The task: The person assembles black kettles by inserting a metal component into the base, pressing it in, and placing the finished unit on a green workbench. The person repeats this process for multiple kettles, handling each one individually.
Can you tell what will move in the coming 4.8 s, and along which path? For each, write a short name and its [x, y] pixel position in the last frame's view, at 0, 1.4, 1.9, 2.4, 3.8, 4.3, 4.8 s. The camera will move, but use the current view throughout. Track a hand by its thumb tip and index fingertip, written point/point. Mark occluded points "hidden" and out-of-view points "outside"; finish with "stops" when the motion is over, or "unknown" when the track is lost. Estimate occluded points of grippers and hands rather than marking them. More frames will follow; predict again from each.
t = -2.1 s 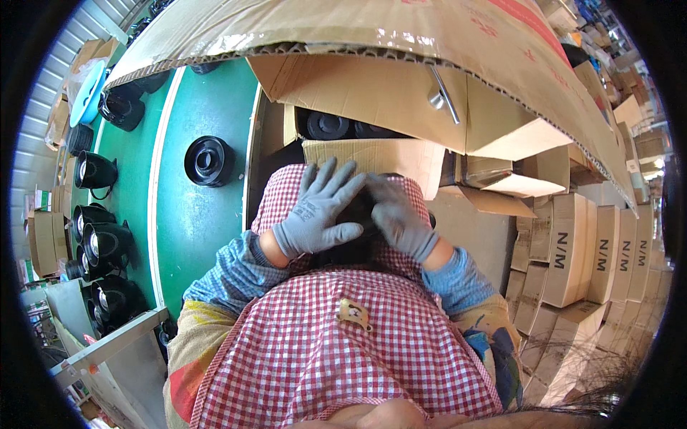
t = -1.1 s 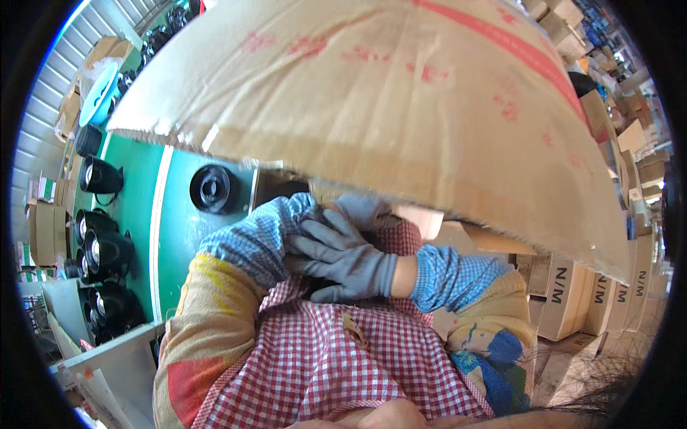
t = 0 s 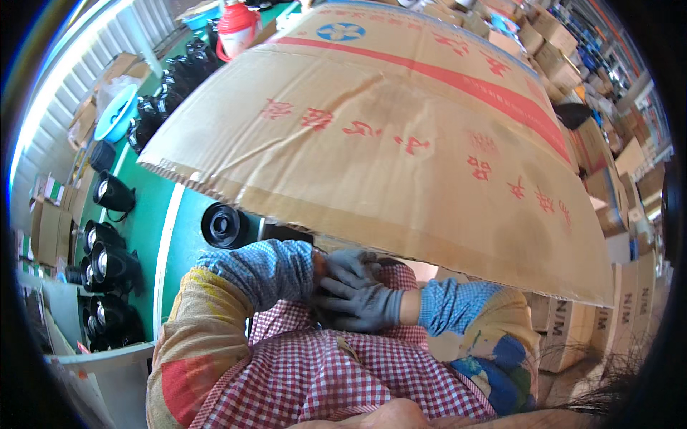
black kettle body: [320, 315] [347, 323] [347, 323] [347, 323] [347, 323] [347, 323] [316, 285]
round black kettle base cap: hidden [348, 299] [348, 299] [348, 299] [348, 299] [348, 299] [302, 243]
metal T-handle wrench: hidden [356, 280] [352, 284] [356, 287] [348, 268] [384, 214] [412, 199]
left hand: [367, 276]/[382, 265] [324, 268]/[331, 258] [322, 281]/[325, 274] [334, 285]/[328, 279] [395, 325]/[388, 317] [296, 288]/[303, 273] [287, 304]/[295, 291]
right hand: [340, 325]/[315, 299] [384, 285]/[367, 267] [383, 290]/[361, 276] [383, 296]/[361, 275] [340, 247]/[332, 256] [420, 200]/[418, 202] [433, 181]/[435, 177]

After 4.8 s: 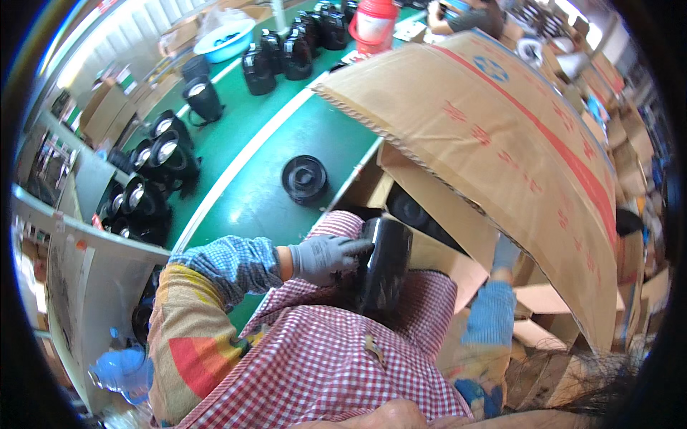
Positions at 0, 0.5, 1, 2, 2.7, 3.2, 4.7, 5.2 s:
black kettle body: [382, 266] [239, 96] [244, 84] stops
black kettle body: [203, 100] [203, 100] [203, 100] [257, 100] [376, 301] [388, 302] [377, 325] [378, 325]
round black kettle base cap: [305, 178] [305, 178] [305, 178] [305, 178] [305, 178] [305, 178] [391, 302] [394, 303]
metal T-handle wrench: [485, 235] [513, 235] stops
left hand: [339, 273]/[353, 264] [237, 105]/[237, 110] [231, 105]/[218, 97] [239, 124]/[240, 101] [375, 336]/[378, 323] [289, 172]/[280, 163] [394, 279]/[401, 288] [386, 294]/[402, 285]
right hand: [501, 230]/[503, 228] [450, 283]/[451, 278] [448, 294]/[451, 291] [426, 252]/[428, 236] [398, 295]/[393, 271] [383, 306]/[398, 284] [405, 306]/[404, 308] [407, 299]/[403, 293]

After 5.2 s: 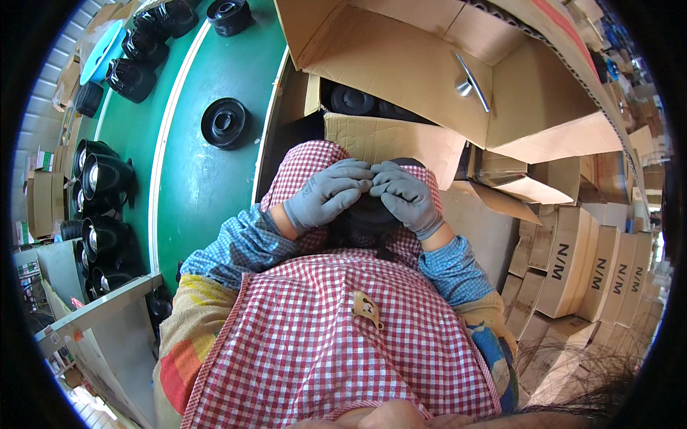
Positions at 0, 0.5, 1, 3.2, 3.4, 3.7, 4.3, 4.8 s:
black kettle body: [365, 238] [383, 243] [364, 237] [369, 235] [331, 242] [367, 235] [337, 237] [371, 229]
round black kettle base cap: [369, 206] [379, 213] [361, 205] [370, 204] [379, 191] [365, 211] [391, 195] [376, 200]
left hand: [356, 200]/[369, 183] [381, 241]/[389, 171] [352, 179]/[367, 170] [379, 171]/[389, 165] [404, 167]/[399, 162] [393, 177]/[395, 172] [405, 182]/[396, 174] [333, 130]/[336, 123]
right hand: [382, 195]/[375, 191] [388, 189]/[375, 165] [370, 201]/[364, 165] [386, 229]/[369, 166] [328, 258]/[298, 217] [365, 239]/[341, 191] [328, 236]/[305, 208] [440, 102]/[436, 84]

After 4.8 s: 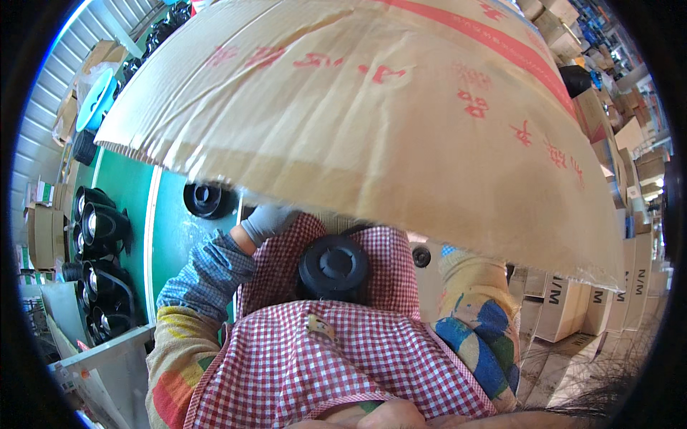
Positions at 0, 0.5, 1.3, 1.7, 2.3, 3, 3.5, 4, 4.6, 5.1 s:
black kettle body: [333, 294] [333, 294] [333, 294] [333, 294] [333, 294] [333, 294] [333, 294] [328, 270] [139, 165] [143, 117]
round black kettle base cap: [334, 265] [334, 265] [334, 265] [334, 265] [334, 265] [334, 265] [334, 265] [331, 239] hidden hidden
metal T-handle wrench: hidden [335, 273] [335, 280] [339, 272] [338, 235] [321, 253] [335, 251] [440, 129] [444, 146] [444, 146]
left hand: [302, 200]/[306, 192] [307, 244]/[317, 226] [311, 289]/[309, 274] [327, 265]/[316, 255] [361, 223]/[362, 224] [374, 306]/[367, 293] [315, 263]/[317, 262] [305, 284]/[323, 275] [154, 196]/[150, 186] [157, 128]/[150, 129]
right hand: [410, 157]/[407, 137] [381, 258]/[356, 237] [361, 266]/[342, 247] [350, 277]/[327, 246] [304, 286]/[287, 239] [325, 227]/[311, 212] [356, 240]/[358, 231] [445, 137]/[454, 134] [396, 213]/[393, 205] [392, 233]/[396, 225]

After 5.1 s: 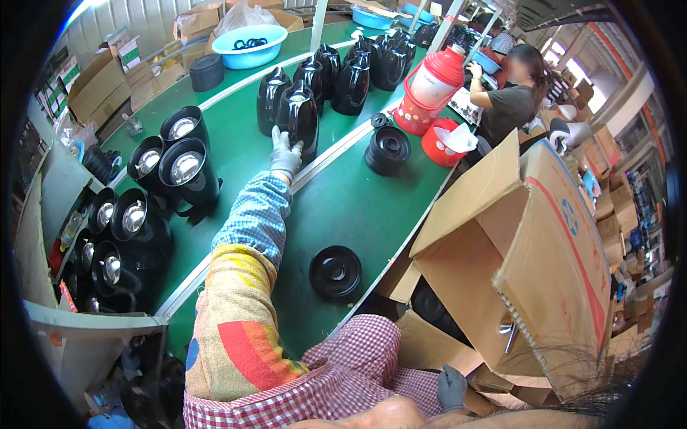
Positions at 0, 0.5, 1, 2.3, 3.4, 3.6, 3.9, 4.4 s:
black kettle body: [190, 176] [190, 176] [215, 189] [407, 392] [398, 411] stops
round black kettle base cap: [335, 271] [335, 271] [335, 271] [311, 247] [424, 400] stops
left hand: [298, 143]/[289, 135] [253, 171]/[241, 149] [220, 217]/[216, 201] [296, 234]/[288, 227] [427, 388]/[428, 387] [424, 392]/[427, 390] [423, 395]/[426, 391] [416, 409]/[422, 398]
right hand: [442, 372]/[446, 366] [439, 369]/[444, 364] [442, 359]/[443, 351] [445, 370]/[446, 354] [430, 397]/[428, 399] [430, 395]/[427, 396] [433, 393]/[431, 387] [428, 384]/[431, 368]

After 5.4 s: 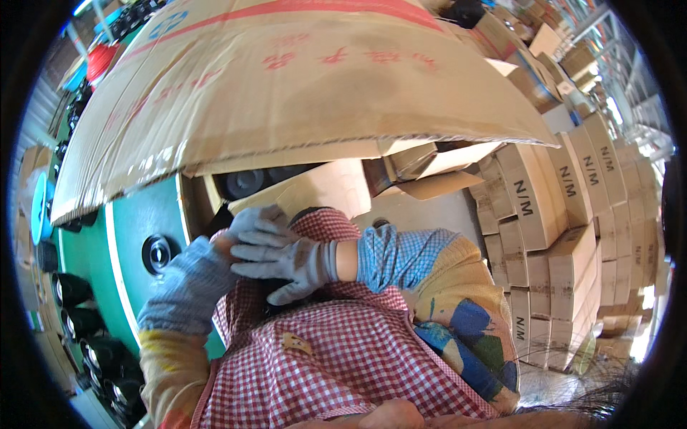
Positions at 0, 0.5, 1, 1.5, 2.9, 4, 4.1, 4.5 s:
black kettle body: [274, 298] [285, 291] [294, 296] [292, 287] [298, 286] stops
round black kettle base cap: [275, 283] [282, 271] [282, 280] [286, 263] stops
metal T-handle wrench: hidden hidden hidden hidden [285, 244] [281, 240] [281, 239] [264, 230]
left hand: [290, 221]/[293, 211] [292, 241]/[299, 231] [293, 226]/[300, 223] [294, 233]/[303, 223] [270, 263]/[262, 257] [280, 202]/[281, 203] [255, 195]/[256, 183] [337, 265]/[333, 249]
right hand: [277, 304]/[237, 270] [293, 288]/[250, 252] [280, 300]/[239, 272] [305, 277]/[265, 253] [316, 229]/[284, 232] [276, 245]/[245, 214] [300, 199]/[261, 194] [284, 178]/[247, 192]

